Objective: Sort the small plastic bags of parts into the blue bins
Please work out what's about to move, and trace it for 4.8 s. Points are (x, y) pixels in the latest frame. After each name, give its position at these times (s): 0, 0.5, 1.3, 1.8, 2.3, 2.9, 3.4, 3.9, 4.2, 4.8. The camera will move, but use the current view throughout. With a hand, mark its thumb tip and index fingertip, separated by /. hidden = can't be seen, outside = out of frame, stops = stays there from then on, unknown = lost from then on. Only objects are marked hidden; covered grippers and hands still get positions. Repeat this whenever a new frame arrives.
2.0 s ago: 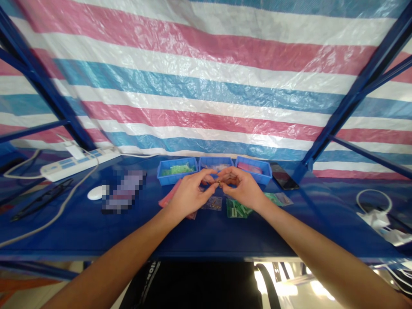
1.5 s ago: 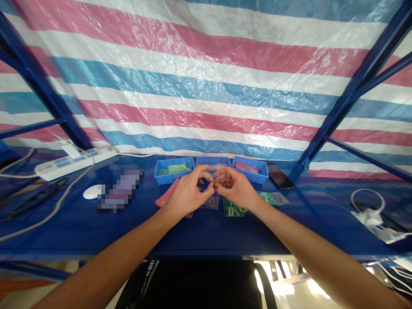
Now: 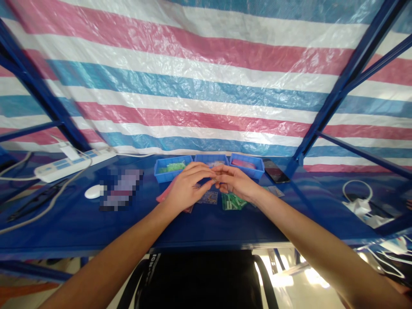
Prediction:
small clear bag of parts: (216, 178) (213, 177) (214, 176) (214, 169) (213, 170) (213, 168) (212, 169) (214, 168) (212, 167) (215, 167)
left hand: (214, 182)/(218, 178) (212, 180)/(216, 171) (210, 176)/(213, 172) (216, 171)/(222, 165) (211, 172)/(215, 153) (210, 173)/(212, 171) (212, 176)/(215, 162) (211, 172)/(213, 169) (208, 168)/(207, 155) (206, 170)/(211, 168)
right hand: (215, 179)/(212, 173) (214, 179)/(214, 176) (212, 173)/(214, 161) (219, 166)/(220, 162) (214, 172)/(214, 165) (217, 165)/(214, 163) (214, 171)/(216, 168) (218, 163)/(215, 169) (214, 168)/(215, 169) (221, 159)/(223, 161)

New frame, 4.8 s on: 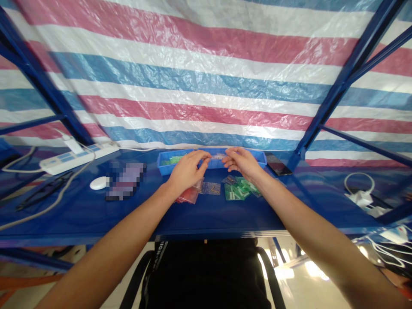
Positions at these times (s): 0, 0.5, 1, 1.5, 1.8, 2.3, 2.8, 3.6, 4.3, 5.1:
pink bag of parts: (188, 194) (188, 194) (186, 196) (191, 189) (200, 179) (210, 153) (212, 164) (211, 165) (219, 156) (214, 157)
left hand: (208, 161)/(213, 159) (202, 160)/(210, 156) (201, 160)/(210, 155) (202, 159)/(209, 153) (206, 156)/(208, 152) (210, 160)/(204, 146) (212, 163)/(210, 150) (209, 161)/(205, 155) (216, 163)/(215, 157) (210, 155)/(210, 151)
right hand: (223, 150)/(225, 153) (203, 185)/(199, 186) (200, 197)/(191, 191) (203, 183)/(198, 184) (208, 173)/(207, 171) (221, 156)/(227, 148) (216, 161)/(217, 159) (217, 161)/(219, 156) (218, 157)/(221, 157) (219, 157)/(221, 155)

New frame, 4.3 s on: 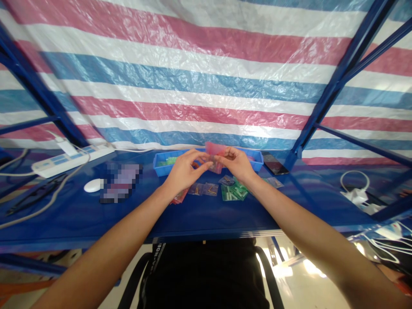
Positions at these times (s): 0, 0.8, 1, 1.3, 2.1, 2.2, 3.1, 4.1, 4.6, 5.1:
pink bag of parts: (216, 157) (210, 157) (215, 156) (206, 158) (209, 166) (210, 166) (210, 154) (252, 139) (256, 148) (242, 155)
left hand: (212, 164)/(211, 158) (207, 156)/(207, 152) (209, 159)/(208, 151) (208, 158)/(209, 158) (210, 159)/(208, 155) (209, 158)/(206, 154) (211, 161)/(203, 146) (207, 158)/(201, 143) (207, 158)/(203, 145) (207, 159)/(204, 147)
right hand: (214, 158)/(218, 157) (215, 158)/(218, 155) (217, 156)/(221, 154) (217, 154)/(213, 154) (214, 160)/(215, 153) (213, 162)/(213, 156) (216, 153)/(221, 141) (254, 142)/(260, 128) (263, 142)/(256, 144) (255, 149)/(250, 153)

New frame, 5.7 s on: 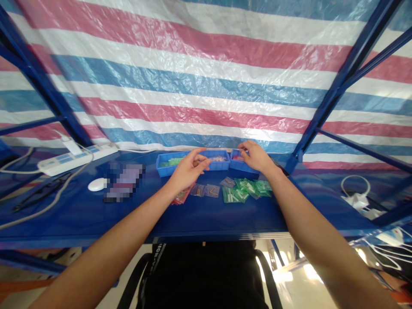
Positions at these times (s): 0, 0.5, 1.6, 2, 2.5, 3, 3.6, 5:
small clear bag of parts: (227, 182) (227, 182) (224, 179) (216, 171) (213, 169) (212, 171) (211, 173) (218, 162)
left hand: (212, 162)/(209, 151) (212, 163)/(210, 153) (215, 178)/(221, 172) (215, 174)/(218, 164) (211, 170)/(212, 163) (210, 170)/(213, 154) (208, 171)/(218, 156) (218, 173)/(219, 159)
right hand: (242, 151)/(238, 150) (236, 157)/(236, 161) (228, 181)/(221, 177) (219, 175)/(213, 167) (212, 174)/(213, 163) (211, 175)/(212, 163) (212, 177)/(210, 165) (218, 162)/(220, 166)

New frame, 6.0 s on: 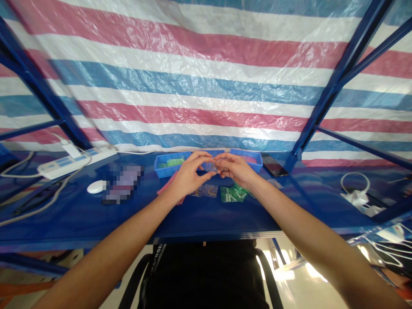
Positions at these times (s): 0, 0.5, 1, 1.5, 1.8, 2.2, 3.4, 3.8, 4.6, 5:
small clear bag of parts: (214, 166) (210, 158) (210, 160) hidden hidden hidden hidden hidden hidden hidden
small clear bag of parts: (211, 191) (211, 191) (211, 191) (212, 185) (217, 169) (213, 169) (211, 163) stops
left hand: (215, 172)/(216, 163) (206, 160)/(203, 150) (202, 156)/(198, 145) (204, 159)/(202, 148) (210, 172)/(215, 159) (213, 170)/(212, 160) (214, 171)/(214, 157) (212, 165)/(212, 164) (211, 165)/(212, 163) (214, 169)/(212, 154)
right hand: (216, 163)/(215, 161) (214, 160)/(216, 163) (211, 168)/(212, 167) (217, 188)/(211, 184) (214, 169)/(216, 165) (214, 169)/(214, 163) (214, 164)/(215, 158) (218, 156)/(215, 160) (217, 158)/(215, 162) (215, 162)/(219, 167)

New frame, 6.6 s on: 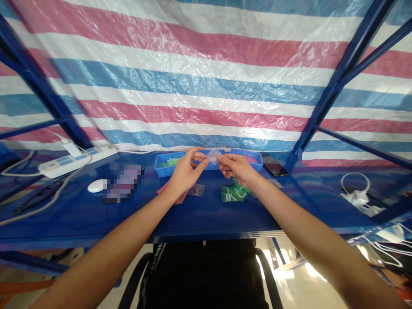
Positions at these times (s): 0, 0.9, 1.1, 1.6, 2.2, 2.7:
bunch of green bags: (232, 193) (236, 195) (239, 194) (217, 184) (210, 185) (208, 184)
bunch of green and clear bags: hidden (258, 187) (258, 187) (245, 186) (226, 182) (226, 182)
small green bag of parts: hidden hidden hidden hidden (220, 168) (211, 161)
left hand: (209, 161)/(206, 150) (242, 209)/(249, 192) (245, 205)/(253, 189) (216, 193)/(226, 183) (210, 176)/(211, 178) (214, 169)/(212, 158)
right hand: (217, 157)/(220, 164) (225, 149)/(228, 158) (241, 161)/(244, 166) (249, 195)/(240, 183) (220, 167)/(228, 171) (215, 166)/(215, 164)

